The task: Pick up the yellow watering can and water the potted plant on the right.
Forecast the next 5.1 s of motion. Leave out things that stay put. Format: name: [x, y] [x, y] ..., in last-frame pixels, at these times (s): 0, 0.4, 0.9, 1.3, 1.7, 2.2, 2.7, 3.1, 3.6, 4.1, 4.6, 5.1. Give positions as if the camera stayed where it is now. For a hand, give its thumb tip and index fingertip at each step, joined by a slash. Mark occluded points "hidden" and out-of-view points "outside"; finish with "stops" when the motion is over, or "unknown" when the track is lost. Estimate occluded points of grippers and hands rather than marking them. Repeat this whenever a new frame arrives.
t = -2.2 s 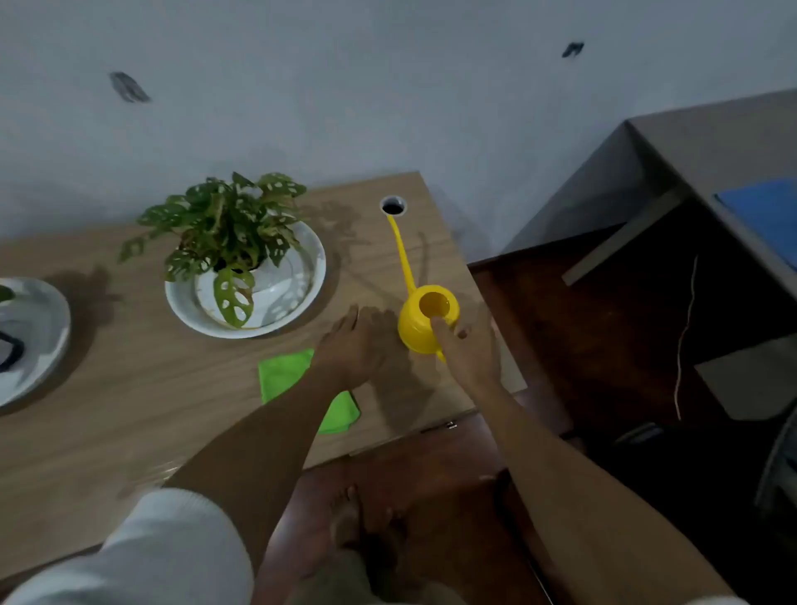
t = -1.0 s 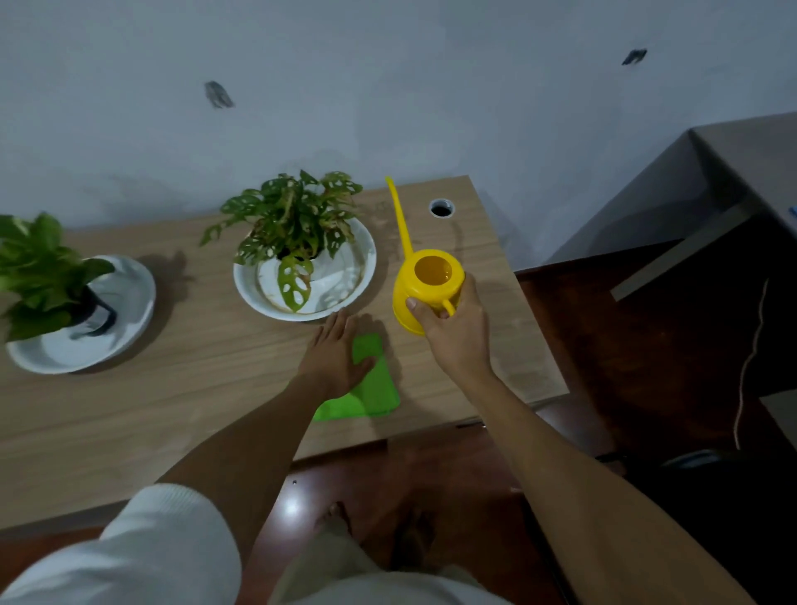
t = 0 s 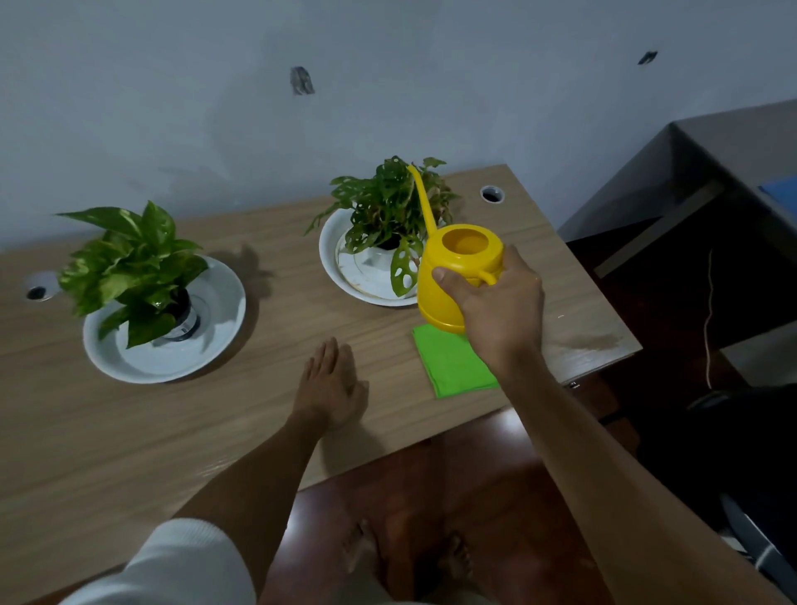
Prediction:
yellow watering can: [457, 276] [449, 274] [459, 275] [490, 273] [494, 242] [477, 261] [503, 249] [480, 246] [504, 261] [490, 238] [497, 264] [509, 243]
right hand: [438, 264]/[474, 249] [426, 251]/[463, 243] [436, 254]/[467, 251] [465, 252]/[514, 263] [462, 219]/[508, 209] [444, 242]/[486, 224] [472, 232]/[527, 221] [450, 229]/[490, 220] [470, 243]/[520, 227] [461, 221]/[507, 214] [463, 252]/[511, 226] [477, 225]/[535, 200]

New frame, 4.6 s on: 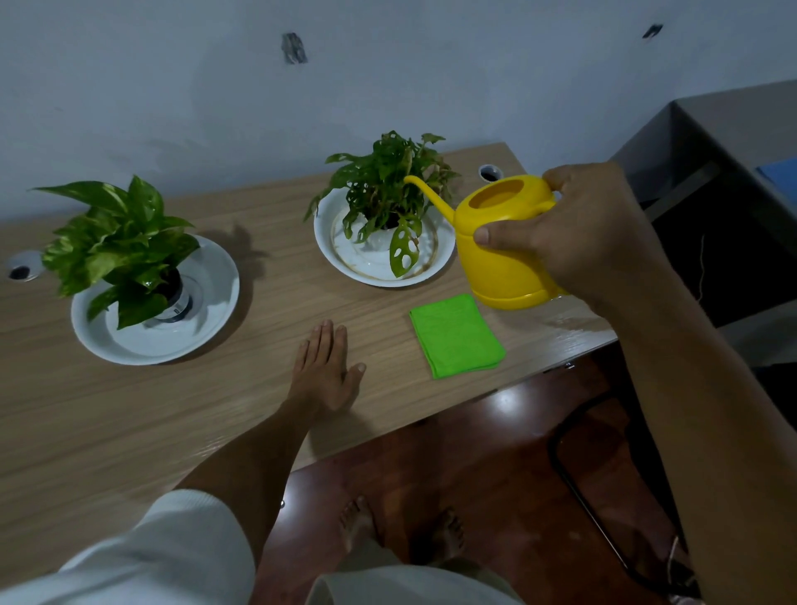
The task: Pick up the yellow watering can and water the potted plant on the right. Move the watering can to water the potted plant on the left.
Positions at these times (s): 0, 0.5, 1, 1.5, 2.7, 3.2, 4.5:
yellow watering can: [506, 241] [517, 220] [490, 235] [477, 265] [161, 321] [150, 318] [129, 317]
left hand: [359, 362]/[337, 326] [359, 362]/[338, 326] [360, 363]/[338, 325] [327, 385]/[294, 348] [191, 424]/[151, 396] stops
right hand: [470, 228]/[518, 202] [484, 201]/[543, 175] [460, 219]/[501, 199] [451, 256]/[482, 230] [97, 335]/[148, 268] [95, 337]/[166, 281] [68, 338]/[141, 274]

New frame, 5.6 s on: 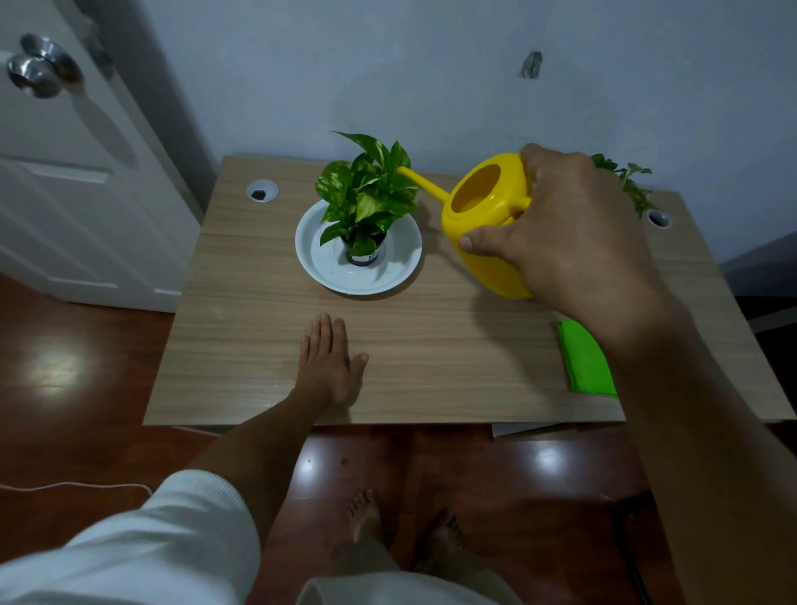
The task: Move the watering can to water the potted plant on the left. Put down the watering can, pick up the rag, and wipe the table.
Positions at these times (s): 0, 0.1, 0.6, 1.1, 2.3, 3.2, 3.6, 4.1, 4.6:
yellow watering can: [496, 225] [494, 217] [472, 225] [498, 222] [496, 265] [743, 314] [727, 335] [713, 337] [716, 337]
green folded rag: [589, 359] [589, 359] [589, 359] [589, 359] [589, 359] [589, 359] [589, 359] [589, 359] [605, 361]
left hand: [363, 351]/[335, 319] [363, 352]/[334, 319] [362, 352]/[334, 320] [362, 351]/[334, 318] [415, 341]/[388, 307] [667, 352]/[636, 314] [671, 352]/[655, 315] [674, 354]/[652, 322] [604, 336]/[602, 317]
right hand: [454, 237]/[509, 196] [453, 228]/[506, 183] [435, 241]/[487, 199] [461, 243]/[518, 195] [510, 278]/[538, 241] [788, 325]/outside [758, 336]/[785, 323] [741, 340]/[771, 329] [670, 332]/[661, 319]

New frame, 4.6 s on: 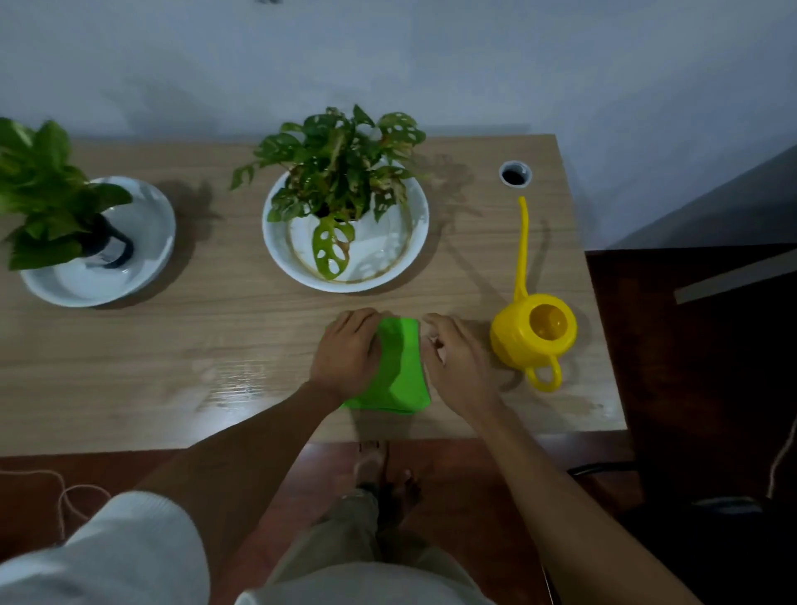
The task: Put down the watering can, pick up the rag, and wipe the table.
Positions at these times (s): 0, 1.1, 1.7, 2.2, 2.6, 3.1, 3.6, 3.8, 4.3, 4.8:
green folded rag: [391, 365] [288, 345] [261, 344] [261, 296] [245, 264] [263, 299] [252, 190] [236, 183] [202, 191] [206, 304]
left hand: [374, 340]/[380, 314] [239, 315]/[239, 316] [195, 309]/[200, 312] [187, 346]/[189, 311] [188, 344]/[189, 311] [159, 355]/[150, 313] [142, 357]/[117, 317] stops
right hand: [427, 338]/[427, 319] [311, 306]/[319, 304] [280, 331]/[302, 315] [216, 296]/[252, 267] [210, 272]/[223, 242] [223, 303]/[243, 273] [224, 192]/[244, 169] [206, 192]/[220, 166] [171, 211]/[170, 196] [164, 321]/[166, 291]

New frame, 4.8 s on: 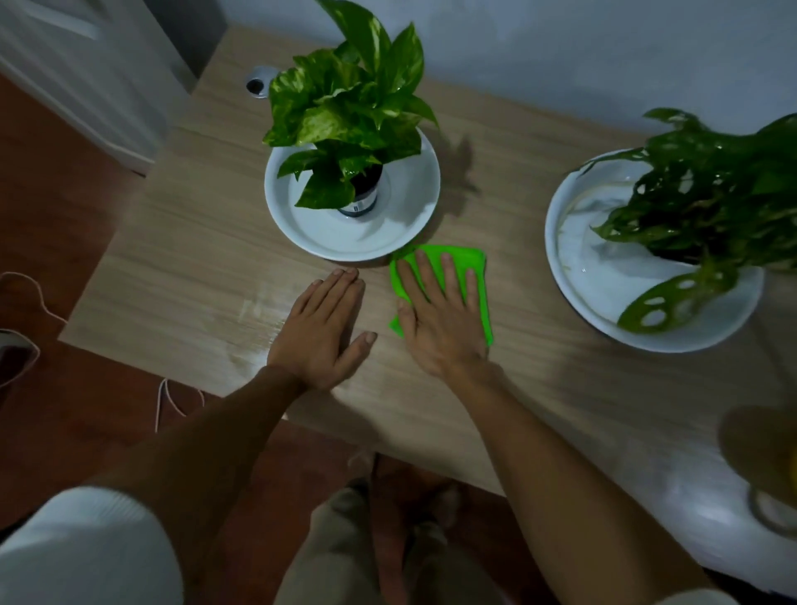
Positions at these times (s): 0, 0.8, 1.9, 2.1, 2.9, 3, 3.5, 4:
green folded rag: [442, 293] [340, 316] [250, 137] [240, 232] [202, 177] [185, 214] [339, 343] [522, 363]
left hand: [368, 333]/[354, 280] [219, 280]/[210, 242] [171, 253]/[164, 218] [156, 252]/[159, 224] [143, 282]/[135, 248] [130, 276]/[123, 244] [271, 319]/[270, 282] [469, 376]/[467, 332]
right hand: [406, 304]/[408, 265] [298, 316]/[327, 283] [221, 140]/[241, 110] [206, 250]/[212, 217] [163, 187]/[170, 152] [147, 234]/[149, 199] [301, 378]/[297, 340] [485, 374]/[488, 333]

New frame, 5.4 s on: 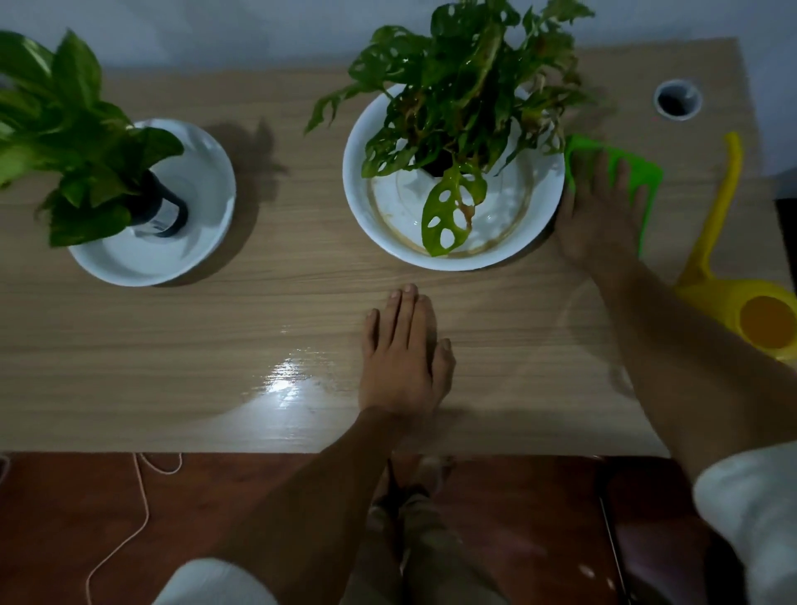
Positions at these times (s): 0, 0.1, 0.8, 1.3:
green folded rag: [608, 191] [598, 231] [299, 356] [447, 371]
left hand: [439, 343]/[419, 298] [438, 343]/[418, 298] [223, 375]/[210, 342] [226, 387]/[213, 349]
right hand: [569, 186]/[586, 158] [560, 227]/[578, 197] [258, 385]/[262, 339] [412, 370]/[426, 326]

